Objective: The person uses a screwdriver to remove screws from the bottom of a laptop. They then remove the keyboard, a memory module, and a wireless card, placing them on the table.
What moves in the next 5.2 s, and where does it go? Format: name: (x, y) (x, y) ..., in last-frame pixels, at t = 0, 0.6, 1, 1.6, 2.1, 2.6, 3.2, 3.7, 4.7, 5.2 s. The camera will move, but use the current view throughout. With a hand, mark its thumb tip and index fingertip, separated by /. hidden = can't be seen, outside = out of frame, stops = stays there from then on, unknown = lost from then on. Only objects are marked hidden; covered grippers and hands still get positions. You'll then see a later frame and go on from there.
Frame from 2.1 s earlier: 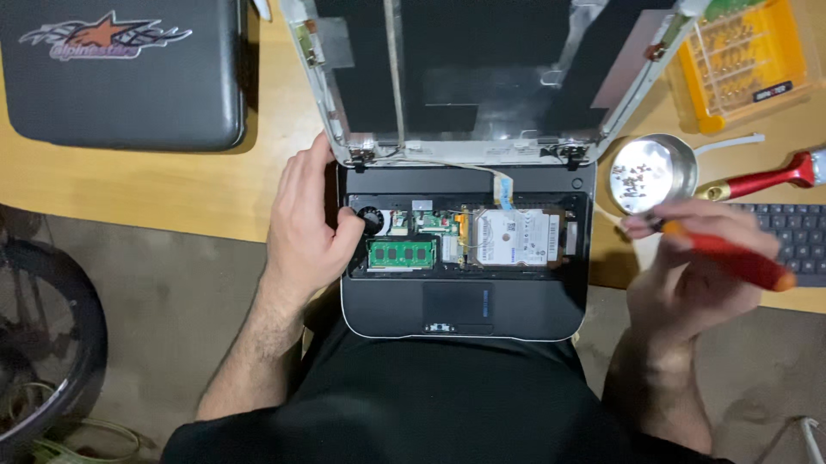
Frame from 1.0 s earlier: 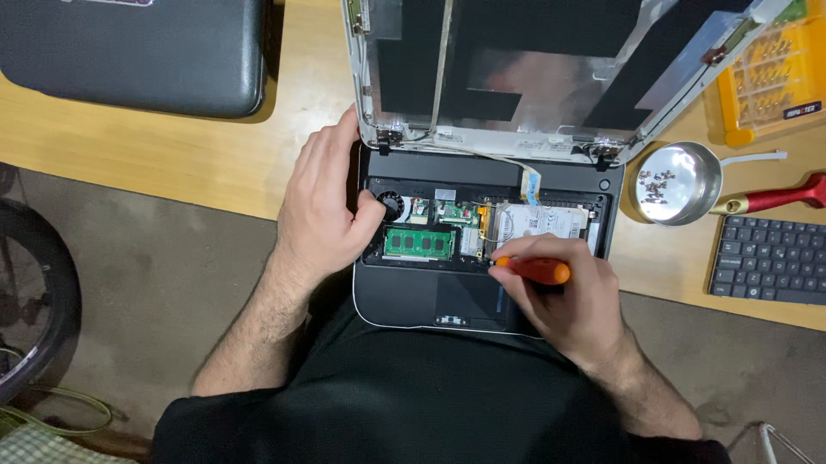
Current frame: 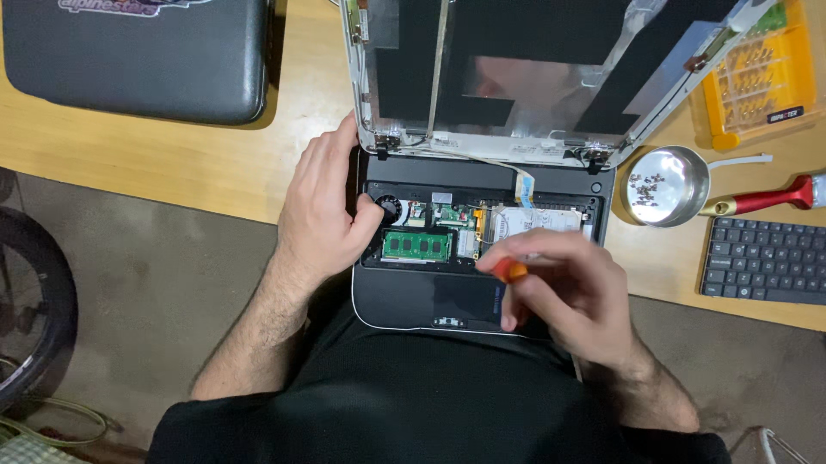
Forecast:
red and orange screwdriver: (507, 269) (501, 278) (502, 275) (514, 276) (505, 265) (520, 255) (695, 240) (787, 209) (517, 272) (488, 262)
left hand: (358, 199)/(355, 115) (357, 200)/(356, 115) (358, 199)/(355, 116) (358, 199)/(357, 116) (359, 199)/(357, 117) (358, 199)/(357, 115) (359, 196)/(356, 117) (359, 191)/(354, 117) (396, 222)/(399, 200) (459, 291)/(462, 248)
right hand: (520, 278)/(511, 253) (493, 298)/(499, 281) (499, 290)/(503, 275) (496, 298)/(525, 267) (523, 269)/(482, 259) (549, 257)/(504, 242) (658, 234)/(690, 215) (750, 190)/(771, 191) (515, 263)/(496, 238) (479, 257)/(485, 240)

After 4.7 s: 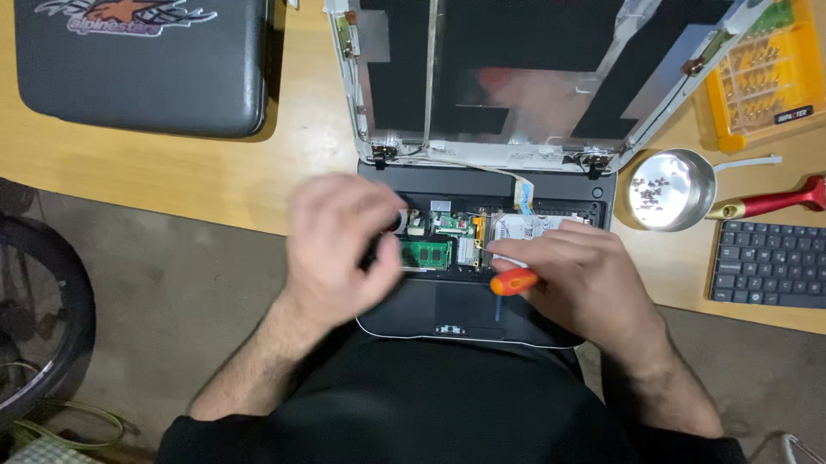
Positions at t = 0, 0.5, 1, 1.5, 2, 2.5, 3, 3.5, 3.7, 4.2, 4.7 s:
red and orange screwdriver: (516, 280) (487, 269) (477, 259) (508, 256) (493, 268) (508, 280) (661, 303) (770, 287) (774, 278) (690, 289) (519, 258)
small wireless card with white label: (466, 251) (466, 251) (468, 244) (466, 250) (466, 250) (476, 256) (632, 269) (747, 258) (746, 246) (736, 248) (736, 248)
left hand: (392, 231)/(394, 210) (458, 300)/(460, 256) (456, 294)/(451, 262) (440, 278)/(441, 265) (419, 251)/(413, 258) (416, 247)/(410, 258) (413, 241)/(417, 249) (419, 238)/(416, 250) (421, 238)/(418, 250) (383, 232)/(386, 242) (358, 242)/(373, 214)
right hand: (515, 270)/(494, 245) (479, 264)/(484, 248) (479, 266)/(490, 245) (488, 268)/(495, 238) (481, 268)/(475, 241) (487, 278)/(485, 245) (617, 283)/(648, 257) (719, 261)/(772, 268) (710, 255)/(773, 264) (653, 294)/(657, 291) (486, 267)/(489, 249)

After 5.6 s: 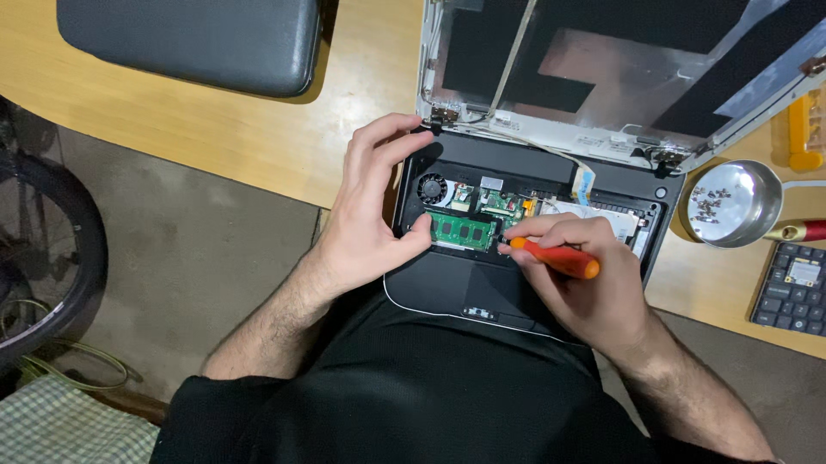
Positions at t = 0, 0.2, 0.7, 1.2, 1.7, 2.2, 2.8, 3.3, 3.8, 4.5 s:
red and orange screwdriver: (555, 256) (553, 258) (570, 263) (573, 265) (570, 265) (558, 264) (577, 301) (657, 377) outside (774, 363)
green memory module: (461, 232) (461, 232) (461, 232) (461, 236) (462, 237) (464, 233) (472, 254) (560, 285) (803, 313) (803, 289)
left hand: (423, 214)/(428, 138) (418, 218)/(433, 142) (414, 213)/(435, 199) (447, 218)/(443, 221) (452, 220)/(448, 227) (449, 217)/(443, 224) (466, 240)/(460, 248) (491, 281)/(490, 223) (405, 167)/(401, 161) (395, 168)/(408, 153)
right hand: (520, 257)/(541, 240) (516, 260)/(545, 240) (540, 263)/(561, 248) (539, 262)/(558, 250) (532, 264)/(543, 261) (524, 266)/(535, 252) (511, 286)/(513, 253) (577, 311)/(604, 281) (825, 344)/outside (709, 313)/(691, 316)

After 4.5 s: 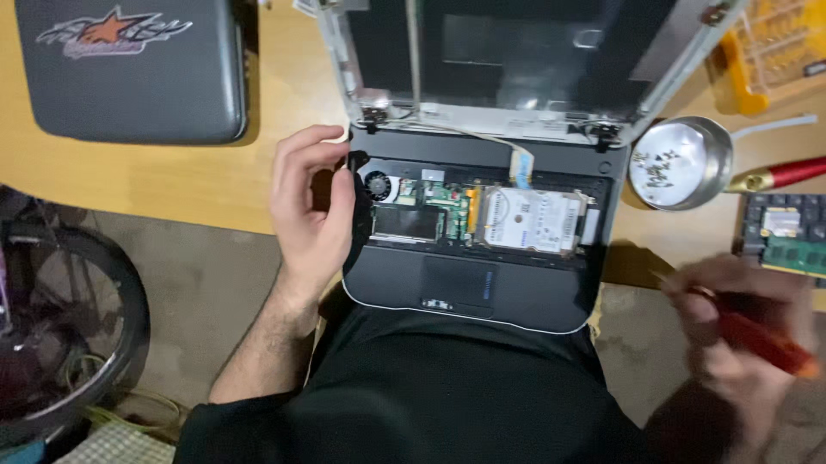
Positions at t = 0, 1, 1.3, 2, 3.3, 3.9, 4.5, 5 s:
red and orange screwdriver: (755, 338) (656, 307) (539, 255) (493, 253) (469, 250) (461, 257) (459, 245) (464, 238)
left hand: (338, 168)/(345, 152) (360, 160)/(346, 99) (356, 156)/(348, 100) (352, 173)/(347, 100) (351, 170)/(348, 99) (349, 172)/(348, 95) (352, 171)/(351, 96) (355, 173)/(352, 101)
right hand: (681, 289)/(669, 294) (624, 293)/(664, 272) (495, 282)/(554, 220) (476, 261)/(479, 244) (481, 259)/(467, 247) (451, 289)/(451, 239) (474, 245)/(437, 219) (479, 242)/(452, 231)

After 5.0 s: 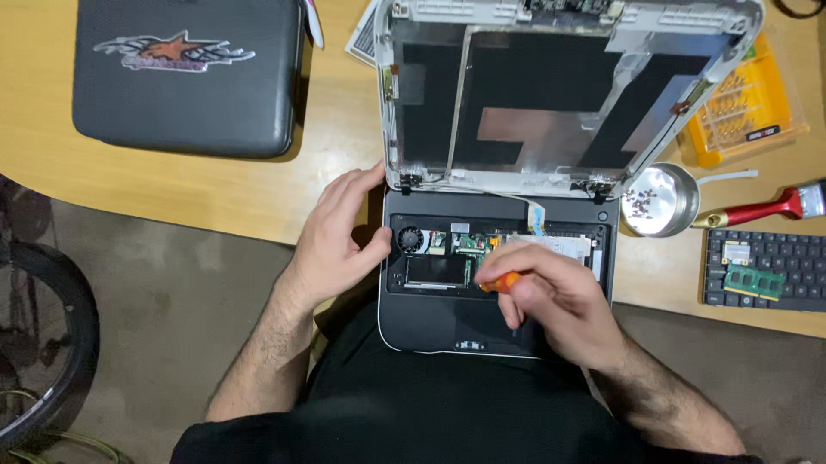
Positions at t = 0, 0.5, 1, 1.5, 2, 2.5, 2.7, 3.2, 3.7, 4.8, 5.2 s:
red and orange screwdriver: (501, 282) (503, 279) (518, 268) (505, 280) (505, 282) (509, 288) (501, 288) (523, 281) (689, 271) (548, 277) (432, 274)
right hand: (516, 285)/(487, 277) (515, 289)/(483, 260) (545, 267)/(492, 254) (524, 281)/(478, 268) (523, 287)/(494, 273) (521, 296)/(492, 270) (516, 290)/(476, 278) (534, 292)/(513, 271) (759, 292)/(702, 260) (519, 291)/(518, 270) (416, 292)/(420, 267)

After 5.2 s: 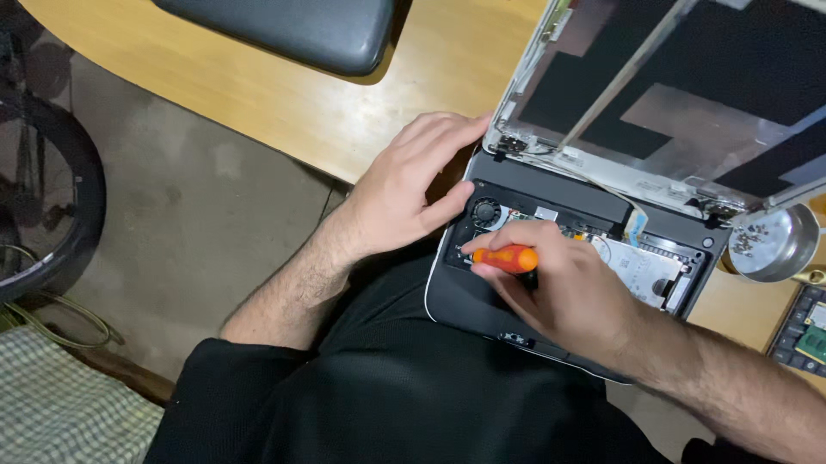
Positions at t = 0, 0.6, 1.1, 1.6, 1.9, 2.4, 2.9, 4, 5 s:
red and orange screwdriver: (505, 258) (496, 258) (482, 262) (481, 278) (479, 265) (475, 257) (486, 247) (482, 260) (486, 236)
right hand: (481, 273)/(492, 247) (472, 271)/(482, 259) (468, 269)/(460, 247) (473, 286)/(455, 255) (485, 276)/(466, 264) (489, 263)/(460, 250) (503, 240)/(457, 238) (497, 248)/(459, 231) (500, 232)/(457, 220)

